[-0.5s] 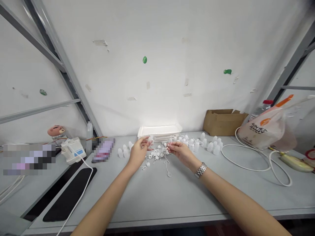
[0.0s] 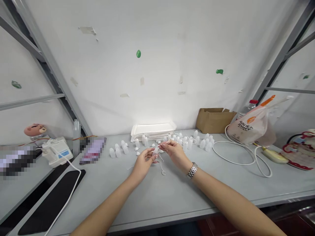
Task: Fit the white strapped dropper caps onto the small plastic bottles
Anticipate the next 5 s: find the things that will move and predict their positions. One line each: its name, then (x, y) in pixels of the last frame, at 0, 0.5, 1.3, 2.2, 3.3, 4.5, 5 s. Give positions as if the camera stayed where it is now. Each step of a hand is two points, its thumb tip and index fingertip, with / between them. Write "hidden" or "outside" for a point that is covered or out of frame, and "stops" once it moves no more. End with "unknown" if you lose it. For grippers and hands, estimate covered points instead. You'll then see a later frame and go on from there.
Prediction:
small translucent plastic bottle: (155, 152) (155, 151) (154, 152) (154, 153) (154, 154) (142, 143) (145, 145)
white dropper cap: (159, 147) (162, 146) (158, 149) (157, 150) (158, 152) (143, 138) (146, 140)
thin white cap strap: hidden hidden hidden hidden hidden (161, 152) (162, 145)
left hand: (158, 154)/(155, 149) (158, 155)/(156, 146) (156, 154)/(156, 146) (157, 155)/(154, 148) (159, 155)/(154, 144) (144, 144)/(142, 140) (147, 147)/(145, 143)
right hand: (163, 144)/(165, 145) (164, 143)/(166, 145) (159, 149)/(161, 151) (158, 148)/(157, 149) (159, 154)/(157, 153) (162, 151)/(160, 151) (163, 145)/(164, 145)

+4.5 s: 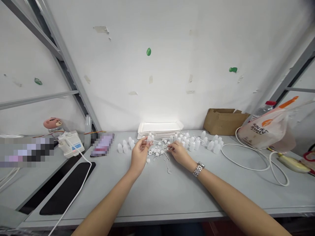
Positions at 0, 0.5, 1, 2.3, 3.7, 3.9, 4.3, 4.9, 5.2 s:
small translucent plastic bottle: (149, 140) (151, 143) (160, 151) (160, 152) (159, 154) (159, 153) (157, 148) stops
white dropper cap: (150, 135) (153, 137) (164, 148) (163, 149) (162, 153) (163, 152) (159, 145) stops
thin white cap strap: (167, 150) (169, 143) (166, 148) (165, 150) (164, 151) (164, 150) (163, 146) stops
left hand: (151, 142)/(149, 138) (154, 145)/(152, 140) (159, 152)/(164, 145) (158, 154)/(164, 148) (160, 156)/(161, 143) (160, 155)/(163, 144) (156, 150)/(158, 143) (159, 149)/(157, 144) (158, 149)/(157, 144)
right hand: (168, 149)/(166, 149) (169, 144)/(170, 144) (167, 148)/(165, 147) (165, 149)/(167, 153) (166, 150)/(169, 156) (164, 147)/(171, 156) (165, 146)/(163, 149) (168, 147)/(165, 145) (169, 144)/(166, 144)

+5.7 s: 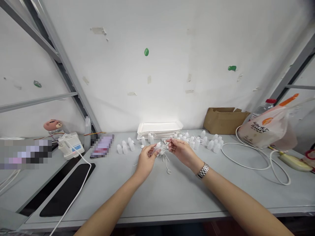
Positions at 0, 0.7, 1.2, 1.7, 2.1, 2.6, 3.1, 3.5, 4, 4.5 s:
small translucent plastic bottle: (157, 147) (163, 151) (163, 151) (163, 150) (163, 150) (163, 151) (164, 151) (164, 152) (164, 152) (163, 150)
white dropper cap: (159, 144) (166, 149) (166, 149) (166, 148) (165, 148) (166, 149) (167, 148) (166, 149) (166, 150) (164, 147)
left hand: (158, 150)/(157, 145) (164, 155)/(165, 148) (164, 155)/(164, 148) (163, 155)/(164, 147) (164, 155)/(164, 148) (163, 155)/(164, 149) (163, 155)/(165, 149) (164, 156)/(165, 150) (163, 156)/(165, 151) (163, 154)/(164, 148)
right hand: (172, 140)/(168, 141) (171, 142)/(172, 146) (170, 143)/(174, 149) (170, 142)/(173, 149) (170, 142)/(171, 147) (169, 142)/(169, 146) (170, 143)/(170, 147) (169, 143)/(169, 147) (167, 145)/(167, 150) (171, 140)/(168, 142)

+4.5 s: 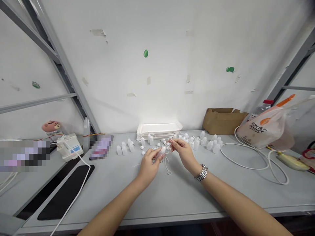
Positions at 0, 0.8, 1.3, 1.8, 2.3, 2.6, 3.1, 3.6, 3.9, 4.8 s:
small translucent plastic bottle: (162, 151) (166, 151) (181, 148) (185, 147) (204, 141) (199, 149) stops
small translucent plastic bottle: (210, 145) (210, 145) (210, 145) (210, 145) (210, 145) (210, 145) (210, 145) (211, 145) (210, 146) (157, 149)
white dropper cap: (164, 147) (168, 147) (181, 142) (186, 141) (206, 136) (199, 145) stops
thin white cap strap: (168, 144) (170, 144) (180, 140) (185, 139) (207, 134) (199, 142) hidden hidden hidden hidden
right hand: (171, 141)/(168, 143) (171, 141)/(171, 144) (180, 137)/(183, 141) (185, 137)/(188, 140) (208, 131)/(209, 135) (199, 140)/(201, 144) (218, 137)/(218, 139) (209, 140)/(212, 140) (210, 140)/(210, 143) (165, 146)/(164, 146)

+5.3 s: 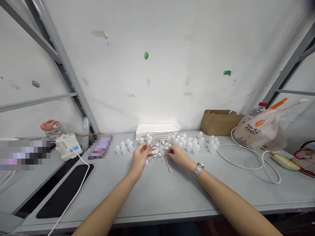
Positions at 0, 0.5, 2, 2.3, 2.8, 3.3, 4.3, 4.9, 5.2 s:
small translucent plastic bottle: (149, 144) (151, 146) (157, 154) (157, 155) (159, 154) (158, 152) (148, 143) stops
white dropper cap: (166, 152) (166, 151) (160, 151) (161, 152) (162, 152) (162, 150) (148, 137) stops
left hand: (152, 144)/(152, 143) (156, 146)/(155, 145) (160, 154)/(161, 149) (160, 155)/(162, 149) (163, 154)/(157, 144) (160, 153)/(161, 146) (150, 143)/(147, 140) (151, 144)/(148, 141) (152, 144)/(149, 141)
right hand: (167, 154)/(168, 155) (166, 153)/(166, 153) (163, 149)/(161, 149) (162, 151)/(162, 149) (163, 152)/(161, 151) (164, 148)/(161, 150) (162, 154)/(158, 153) (165, 155)/(160, 157) (165, 153)/(161, 155)

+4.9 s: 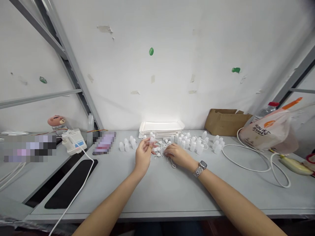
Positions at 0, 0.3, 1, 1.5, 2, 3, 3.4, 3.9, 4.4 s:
small translucent plastic bottle: (152, 141) (152, 141) (162, 149) (166, 152) (165, 151) (163, 152) (163, 154) (161, 152) (161, 152)
white dropper cap: (153, 136) (153, 136) (164, 147) (167, 148) (168, 149) (166, 151) (166, 152) (164, 150) (164, 150)
thin white cap strap: (165, 154) (165, 151) (172, 142) (168, 145) (168, 147) (165, 149) stops
left hand: (154, 141)/(151, 139) (155, 142)/(152, 139) (165, 151)/(163, 147) (169, 152)/(167, 150) (169, 152)/(164, 146) (163, 155)/(161, 144) (163, 156)/(162, 145) (162, 154)/(161, 143) (163, 154)/(163, 148)
right hand: (168, 153)/(163, 155) (168, 151)/(164, 153) (173, 140)/(173, 141) (169, 145)/(170, 146) (169, 146)/(169, 148) (164, 148)/(166, 150) (167, 151)/(167, 153) (169, 144)/(170, 152) (167, 149)/(163, 150)

